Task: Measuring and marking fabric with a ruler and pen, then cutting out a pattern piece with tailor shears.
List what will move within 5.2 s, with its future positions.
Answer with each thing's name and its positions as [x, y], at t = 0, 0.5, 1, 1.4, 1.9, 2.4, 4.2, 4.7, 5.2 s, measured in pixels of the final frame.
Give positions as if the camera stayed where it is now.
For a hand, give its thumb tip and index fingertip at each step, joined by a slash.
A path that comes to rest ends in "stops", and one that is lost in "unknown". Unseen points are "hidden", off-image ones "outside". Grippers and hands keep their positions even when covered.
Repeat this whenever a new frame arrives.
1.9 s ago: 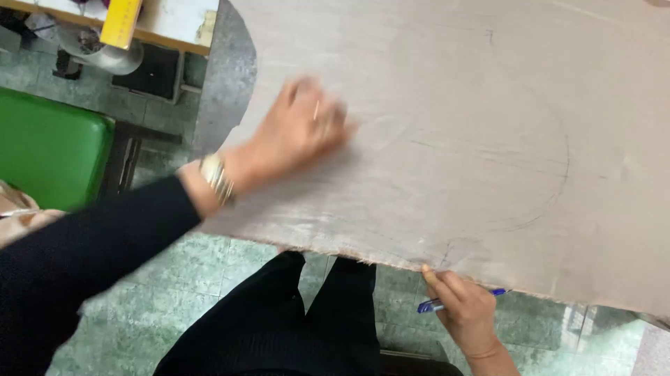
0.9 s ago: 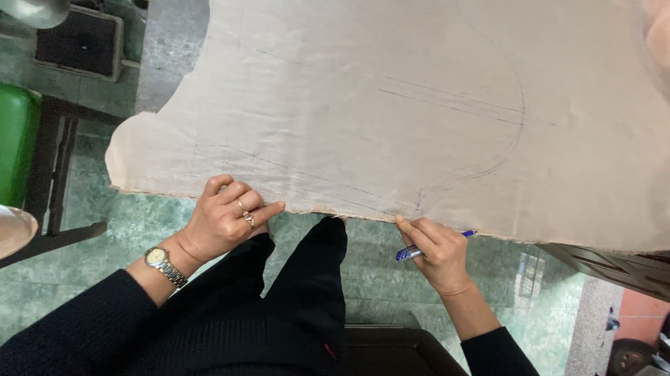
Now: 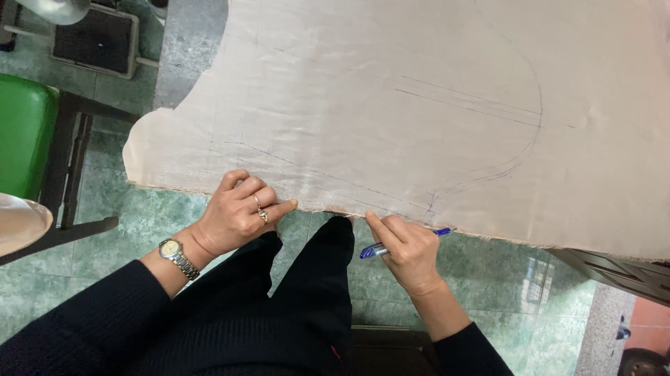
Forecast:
yellow ruler: hidden hidden hidden hidden hidden hidden outside outside [391, 128]
blue ballpoint pen: [406, 242] [397, 248] [350, 234] [348, 234] [340, 240] [327, 230] hidden [629, 128] [654, 104]
left hand: [287, 203]/[286, 206] [282, 205]/[288, 198] [228, 195]/[234, 193] [224, 194]/[233, 196] [205, 194]/[211, 191] [172, 187]/[180, 187] outside unknown
right hand: [377, 222]/[368, 215] [361, 226]/[360, 216] [316, 214]/[311, 210] [317, 215]/[310, 211] [300, 218]/[297, 209] [297, 210]/[286, 207] unknown

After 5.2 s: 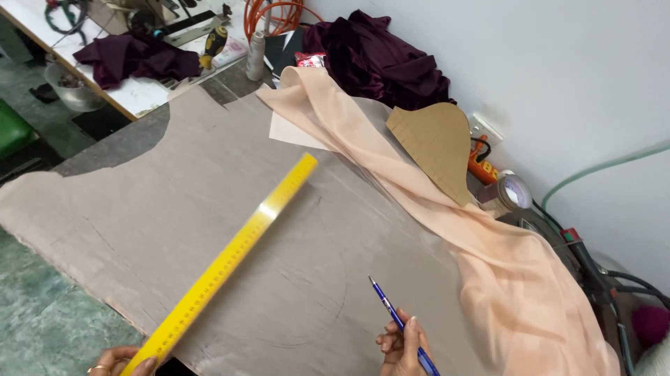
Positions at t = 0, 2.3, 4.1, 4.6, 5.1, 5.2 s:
yellow ruler: [225, 263] [155, 211] [133, 178] [134, 177] [137, 180] [138, 181]
blue ballpoint pen: [404, 328] hidden [318, 234] [326, 236] [332, 238] [334, 242]
left hand: [154, 354]/[143, 355] [67, 289]/[69, 288] [37, 244]/[43, 254] [39, 244]/[44, 254] [41, 247]/[45, 255] [41, 250]/[42, 259]

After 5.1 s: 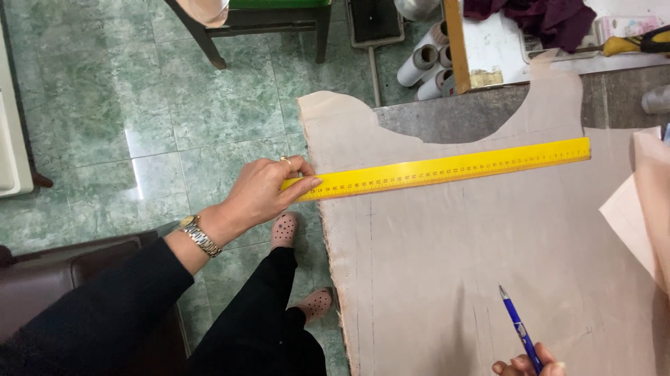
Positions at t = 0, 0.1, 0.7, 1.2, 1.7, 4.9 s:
yellow ruler: [435, 170] [434, 172] [421, 175] [443, 179] [436, 174] [606, 317]
blue ballpoint pen: [520, 329] [515, 331] [656, 321] [665, 197] [653, 179] hidden
left hand: [317, 180]/[310, 181] [315, 182]/[306, 182] [402, 189]/[418, 181] [528, 157]/[540, 162] [516, 166]/[556, 154] outside
right hand: [542, 347]/[514, 362] [546, 358]/[522, 350] [650, 296]/[645, 288] [658, 180]/[645, 179] [642, 166]/[632, 166] unknown

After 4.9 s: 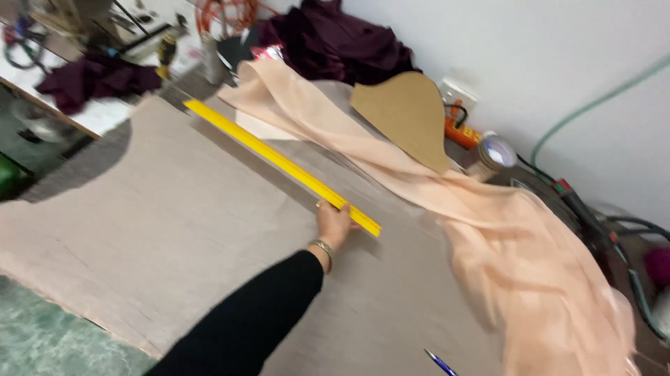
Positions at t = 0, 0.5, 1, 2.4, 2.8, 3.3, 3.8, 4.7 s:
yellow ruler: [283, 165] [300, 153] [298, 294] [332, 291] [331, 293] [330, 296] [331, 293] [335, 283]
blue ballpoint pen: hidden [515, 342] [512, 296] [457, 282] [457, 282] [453, 284] [461, 289] [422, 201]
left hand: [346, 203]/[338, 200] [269, 265]/[270, 264] outside outside outside outside outside [356, 244]/[359, 240]

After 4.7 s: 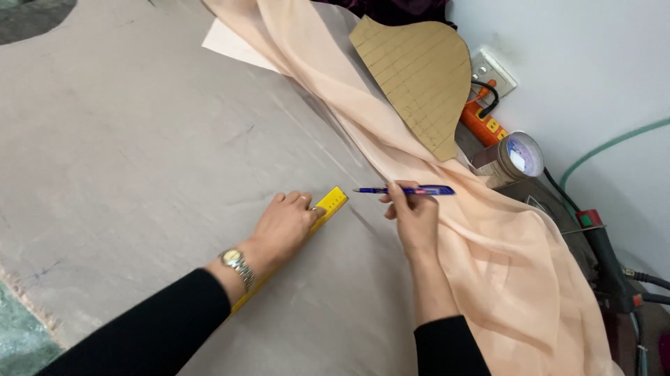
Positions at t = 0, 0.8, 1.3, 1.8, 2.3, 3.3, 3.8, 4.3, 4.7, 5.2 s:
yellow ruler: [283, 261] [256, 279] [253, 283] [278, 253] [220, 301] [90, 268] outside [102, 155] [207, 135] [238, 139]
blue ballpoint pen: [404, 190] [385, 182] [399, 196] [466, 306] [460, 341] [463, 346] [241, 334] [306, 285] [346, 267] [343, 253]
left hand: [311, 222]/[317, 219] [322, 203]/[334, 199] [323, 204]/[335, 201] [304, 246]/[309, 219] [90, 362]/outside unknown
right hand: [391, 185]/[388, 186] [372, 178]/[370, 180] [386, 193]/[384, 195] [450, 292]/[443, 292] [450, 327]/[440, 322] [453, 334]/[441, 326] [198, 360]/[211, 335] [276, 270]/[298, 262] [330, 239]/[347, 247] [336, 232]/[341, 238]

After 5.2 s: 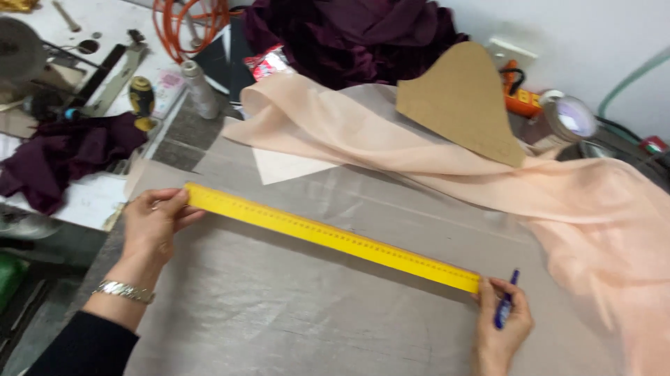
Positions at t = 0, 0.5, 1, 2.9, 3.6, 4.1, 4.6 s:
yellow ruler: [333, 238] [337, 218] [335, 218] [289, 210] [309, 214] [323, 217] [328, 213]
blue ballpoint pen: [507, 300] [490, 262] [481, 257] [471, 258] [505, 262] [387, 196] [237, 151]
left hand: [185, 195]/[180, 197] [193, 171]/[191, 179] [192, 174]/[189, 181] unknown
right hand: [487, 284]/[491, 285] [466, 249]/[470, 257] [461, 245]/[464, 252] [464, 246]/[456, 243] [510, 254]/[504, 241] [369, 189]/[368, 191] [219, 152]/[216, 150]

